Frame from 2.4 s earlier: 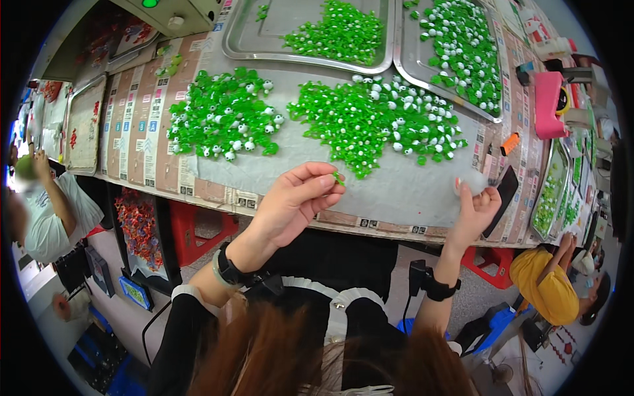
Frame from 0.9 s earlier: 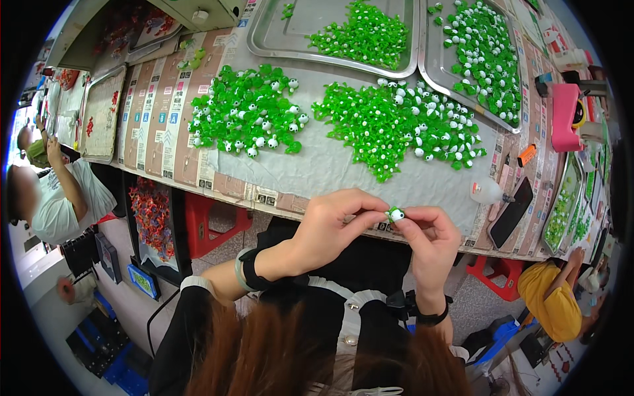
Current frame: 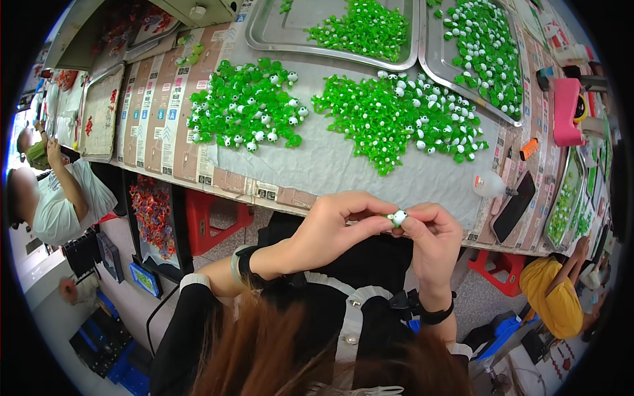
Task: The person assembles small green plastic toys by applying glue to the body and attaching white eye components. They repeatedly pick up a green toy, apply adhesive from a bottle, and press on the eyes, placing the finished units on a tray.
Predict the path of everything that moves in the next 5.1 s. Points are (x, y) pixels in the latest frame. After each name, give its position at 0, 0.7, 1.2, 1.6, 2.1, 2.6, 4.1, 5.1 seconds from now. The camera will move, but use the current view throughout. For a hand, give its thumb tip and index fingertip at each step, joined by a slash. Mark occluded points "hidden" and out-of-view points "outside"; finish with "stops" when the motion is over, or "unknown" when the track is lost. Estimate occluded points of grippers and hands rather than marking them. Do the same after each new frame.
translucent glue bottle: (491, 185) (491, 185) (491, 185) (491, 185) (491, 185) (491, 185) (492, 185) (416, 210)
green and white toy head: (399, 218) (396, 213) (395, 210) (399, 209) (402, 217) (406, 217) (301, 130) (301, 130)
left hand: (385, 224)/(393, 210) (387, 215)/(393, 213) (387, 210)/(391, 212) (387, 215)/(392, 204) (389, 224)/(392, 211) (390, 224)/(394, 208) (387, 181)/(388, 168) (376, 189)/(387, 181)
right hand: (405, 220)/(406, 216) (406, 210)/(405, 210) (403, 205)/(403, 208) (406, 215)/(406, 207) (406, 224)/(410, 215) (409, 226)/(416, 213) (481, 182)/(501, 174) (406, 225)/(403, 190)

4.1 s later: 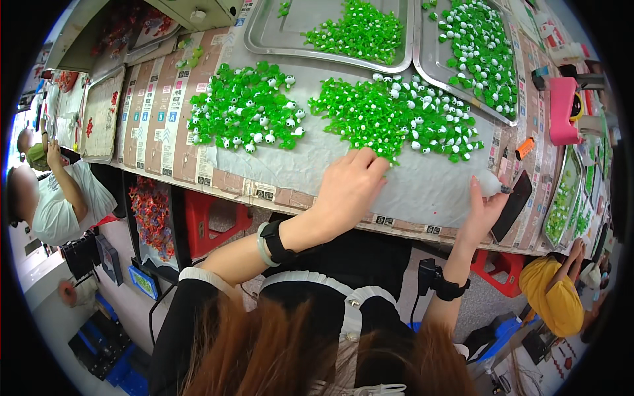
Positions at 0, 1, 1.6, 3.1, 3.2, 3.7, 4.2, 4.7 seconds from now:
translucent glue bottle: (488, 184) (410, 207) (441, 220) (437, 234) (438, 234) (488, 210) (492, 180) (489, 182)
small green toy body: hidden (383, 188) (372, 183) (373, 188) (373, 188) (369, 182) (364, 178) (368, 185)
left hand: (383, 181)/(384, 169) (371, 188)/(382, 180) (359, 183)/(367, 177) (359, 191)/(363, 180) (359, 190)/(363, 180) (355, 183)/(360, 175) (350, 176)/(355, 170) (358, 183)/(363, 177)
right hand: (477, 182)/(497, 173) (401, 223)/(398, 189) (428, 238)/(459, 216) (430, 249)/(458, 230) (431, 252)/(460, 230) (488, 224)/(496, 209) (475, 193)/(491, 184) (426, 167)/(427, 154)

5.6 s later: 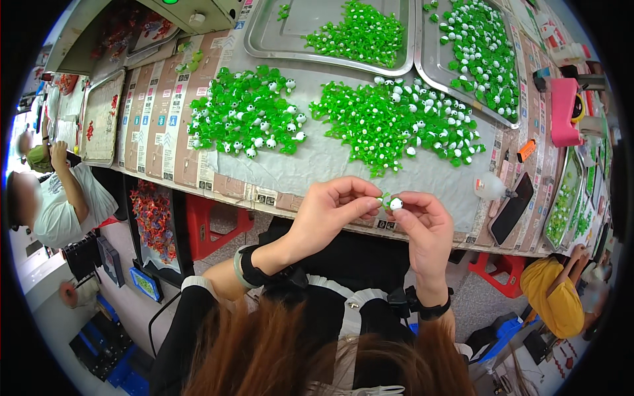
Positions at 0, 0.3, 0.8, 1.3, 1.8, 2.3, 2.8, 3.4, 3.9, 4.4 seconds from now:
small green toy body: (383, 200) (382, 205) (383, 214) (385, 220) (386, 211) (386, 212) (387, 214) (386, 220) (388, 209) (391, 213)
green and white toy head: (395, 204) (391, 205) (388, 213) (392, 220) (393, 212) (389, 202) (395, 213) (395, 219) (395, 208) (399, 214)
left hand: (372, 202)/(377, 194) (372, 208)/(376, 200) (375, 218)/(376, 211) (378, 225)/(386, 214) (382, 215)/(388, 205) (379, 205)/(385, 203) (382, 220)/(385, 207) (383, 227)/(389, 211) (381, 216)/(386, 205) (386, 219)/(384, 215)
right hand: (400, 213)/(401, 197) (398, 213)/(399, 201) (396, 220)/(396, 213) (399, 226)/(399, 221) (400, 214)/(400, 210) (397, 203)/(395, 204) (401, 217)/(401, 213) (401, 223)/(404, 218) (404, 214)/(408, 203) (412, 208)/(404, 206)

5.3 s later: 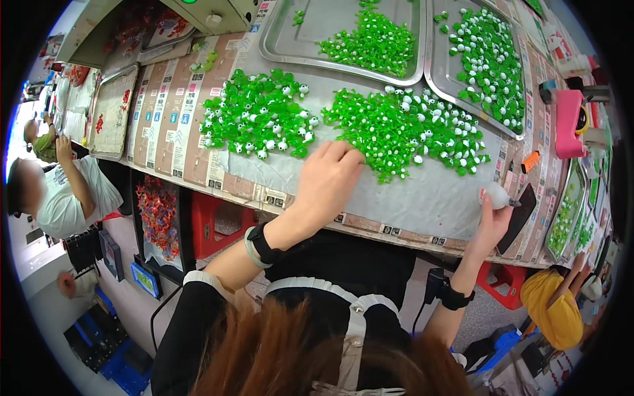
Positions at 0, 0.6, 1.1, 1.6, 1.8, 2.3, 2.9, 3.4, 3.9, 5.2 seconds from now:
translucent glue bottle: (497, 196) (446, 232) (442, 247) (447, 249) (445, 250) (441, 246) (496, 201) (492, 197) stops
small green toy body: hidden (383, 199) (382, 203) (381, 202) (382, 204) (380, 204) (374, 193) (377, 194) (385, 205) (391, 236)
green and white toy head: (418, 159) (418, 159) (418, 159) (418, 159) (418, 159) (418, 159) (418, 159) (418, 159) (407, 210) (398, 234)
left hand: (358, 164)/(358, 156) (371, 199)/(384, 199) (368, 201)/(378, 200) (368, 201)/(378, 198) (370, 203)/(377, 196) (368, 202)/(375, 196) (361, 190)/(369, 188) (365, 192)/(372, 191) (374, 206)/(380, 201) (381, 236)/(390, 226)
right hand: (490, 197)/(501, 191) (435, 247)/(461, 226) (425, 268)/(465, 247) (436, 268)/(468, 247) (437, 265)/(467, 247) (432, 261)/(461, 244) (490, 205)/(504, 202) (431, 166)/(431, 157) (412, 214)/(411, 203) (400, 239)/(405, 235)

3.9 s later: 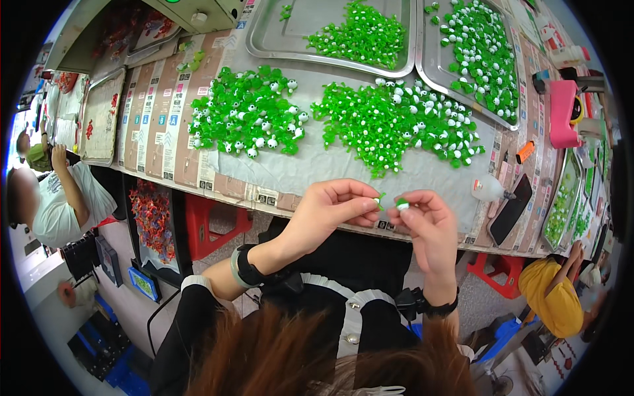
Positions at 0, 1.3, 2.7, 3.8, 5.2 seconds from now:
small green toy body: (379, 200) (387, 231) (389, 224) (386, 228) (393, 228)
green and white toy head: (402, 204) (394, 229) (397, 223) (395, 227) (402, 223)
left hand: (369, 201)/(375, 195) (377, 232)/(386, 221) (381, 228)/(389, 212) (383, 232)/(389, 221) (391, 237)/(386, 226)
right hand: (408, 208)/(406, 196) (397, 234)/(401, 230) (402, 229)/(405, 222) (400, 234)/(405, 228) (417, 210)/(404, 213)

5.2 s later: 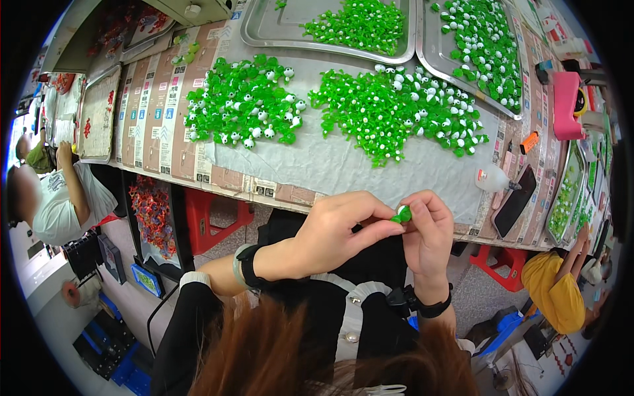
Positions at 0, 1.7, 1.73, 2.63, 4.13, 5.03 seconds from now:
translucent glue bottle: (492, 178) (467, 196) (467, 196) (453, 198) (449, 210) (456, 241)
green and white toy head: (404, 214) (309, 113) stops
left hand: (392, 228)/(387, 217) (363, 157)/(364, 150) (360, 154)/(359, 145) (377, 168)/(380, 161) (365, 182)/(376, 174) (367, 182)/(377, 187)
right hand: (419, 201)/(406, 203) (455, 197)/(466, 173) (455, 197)/(465, 173) (443, 197)/(450, 175) (451, 226)/(459, 197) (432, 265)/(478, 232)

